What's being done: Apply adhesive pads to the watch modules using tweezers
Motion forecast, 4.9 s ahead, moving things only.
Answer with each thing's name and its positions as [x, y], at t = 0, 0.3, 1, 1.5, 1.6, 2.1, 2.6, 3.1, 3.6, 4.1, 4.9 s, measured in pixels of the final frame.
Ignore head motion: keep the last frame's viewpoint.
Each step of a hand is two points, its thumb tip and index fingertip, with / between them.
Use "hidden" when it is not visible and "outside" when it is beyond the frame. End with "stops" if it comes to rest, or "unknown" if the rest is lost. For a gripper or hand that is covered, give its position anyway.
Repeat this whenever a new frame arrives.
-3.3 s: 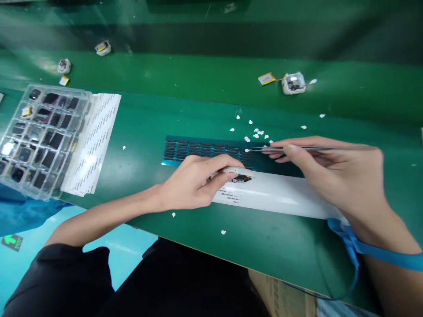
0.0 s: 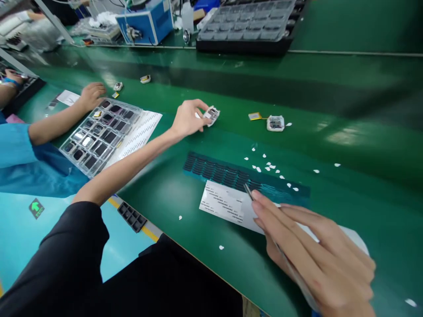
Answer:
metal tweezers: [281, 249] [273, 244] [293, 214] [284, 227] [285, 227] [275, 240] [275, 225] [274, 230] [264, 234] [253, 234] [292, 216]
white watch module with battery: [211, 115] [189, 116] stops
white watch module with battery: [276, 123] [276, 123] [245, 190] [238, 194] [239, 195] [236, 197] [232, 192] [236, 205] [235, 200] [234, 204] [240, 211]
left hand: [208, 126]/[207, 118] [257, 116]/[251, 115] [251, 180]/[254, 181] [250, 198]/[249, 191] [250, 198]/[248, 191] [244, 197]/[253, 198] [243, 194]/[244, 193] [255, 215]/[250, 209] [244, 203]/[240, 196] [240, 208]/[235, 203] [252, 218]/[246, 209]
right hand: [263, 222]/[249, 203] [262, 216]/[247, 204] [275, 203]/[267, 193] [255, 202]/[253, 201] [255, 203]/[253, 199] [257, 206]/[248, 192] [256, 204]/[243, 193] [261, 211]/[249, 193] [263, 213]/[254, 193] [252, 215]/[249, 192] [259, 198]/[250, 211]

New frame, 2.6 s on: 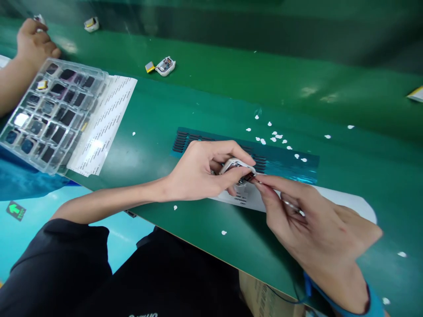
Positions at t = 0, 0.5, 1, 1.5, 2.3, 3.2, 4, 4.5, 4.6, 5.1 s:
metal tweezers: [294, 208] [294, 214] [280, 219] [268, 221] [324, 197] [309, 181] [338, 191] [336, 189] stops
white watch module with battery: [239, 173] [245, 190] [242, 184] [242, 189] [250, 197] [235, 186] [255, 195] [253, 195] stops
left hand: [253, 173]/[252, 171] [274, 200]/[263, 192] [255, 185]/[250, 176] [249, 191]/[243, 185] [265, 202]/[257, 192] [240, 186]/[242, 187] [251, 215]/[280, 193] [248, 215]/[280, 192] [248, 214]/[279, 192] [255, 197]/[272, 191]
right hand: [265, 182]/[253, 172] [270, 190]/[262, 171] [273, 191]/[270, 171] [259, 195]/[265, 171] [278, 177]/[260, 192] [279, 179]/[276, 203] [318, 180]/[295, 187] unknown

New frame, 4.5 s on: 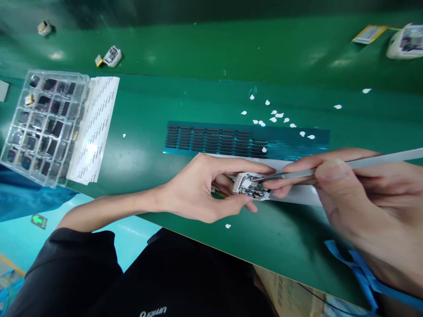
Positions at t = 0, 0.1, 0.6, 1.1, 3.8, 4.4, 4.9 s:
metal tweezers: [344, 170] [344, 169] [341, 167] [353, 136] [297, 231] [302, 225] [341, 228]
white watch module with battery: [252, 186] [252, 186] [250, 184] [255, 175] [232, 140] [232, 140] [240, 136]
left hand: [247, 207]/[281, 179] [248, 206]/[280, 179] [253, 188]/[272, 179] [247, 169]/[258, 166] [258, 142]/[216, 148] [244, 140]/[232, 136] [245, 138]/[233, 126]

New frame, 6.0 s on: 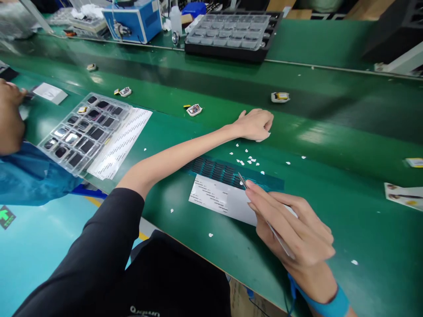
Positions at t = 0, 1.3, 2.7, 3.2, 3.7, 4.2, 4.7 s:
metal tweezers: [266, 217] [261, 218] [263, 222] [249, 216] [235, 217] [262, 205] [289, 212]
white watch module with battery: [266, 129] [231, 176] [225, 188] [220, 181] [219, 181] [225, 187] [230, 188]
left hand: [259, 132]/[267, 135] [241, 189]/[246, 182] [234, 197]/[236, 203] [225, 195]/[227, 188] [226, 193]/[228, 192] [230, 199]/[228, 198] [239, 200]/[230, 193]
right hand: [256, 200]/[249, 186] [249, 196]/[246, 183] [261, 198]/[253, 179] [250, 207]/[240, 185] [240, 207]/[236, 180] [235, 198]/[233, 195] [278, 183]/[257, 200]

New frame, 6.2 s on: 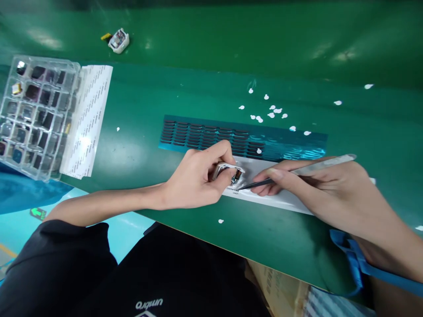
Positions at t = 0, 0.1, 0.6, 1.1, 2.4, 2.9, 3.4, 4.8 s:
metal tweezers: [297, 173] [297, 169] [342, 170] [339, 173] [348, 169] [317, 177] [358, 151] [320, 234]
white watch module with battery: [229, 175] [229, 174] [250, 185] [253, 188] [244, 177] [224, 185] [249, 176] [210, 106]
left hand: [231, 173]/[225, 174] [231, 173]/[225, 174] [247, 197]/[262, 178] [253, 206]/[268, 176] [230, 178]/[252, 176] [217, 184]/[226, 183] [237, 169]/[246, 169] [225, 113]/[211, 119]
right hand: [264, 169]/[259, 191] [262, 167]/[261, 192] [320, 159]/[299, 168] [311, 163]/[292, 174] [288, 164]/[271, 161] [269, 167]/[250, 171] [301, 144]/[280, 144] [281, 188]/[270, 173]

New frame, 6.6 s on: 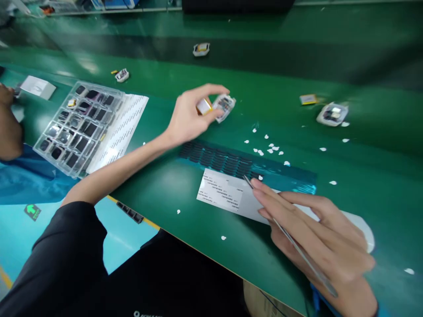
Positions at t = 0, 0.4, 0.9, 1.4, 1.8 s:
metal tweezers: hidden [289, 240] [325, 239] [304, 225] [276, 221]
white watch module with battery: [223, 107] [199, 81] stops
white watch module with battery: [332, 114] [332, 114] [309, 108] [250, 193] [238, 194]
left hand: [222, 116]/[227, 98] [282, 86]/[277, 88] [308, 111]/[303, 104] [257, 201]/[264, 185] [241, 194]/[263, 187]

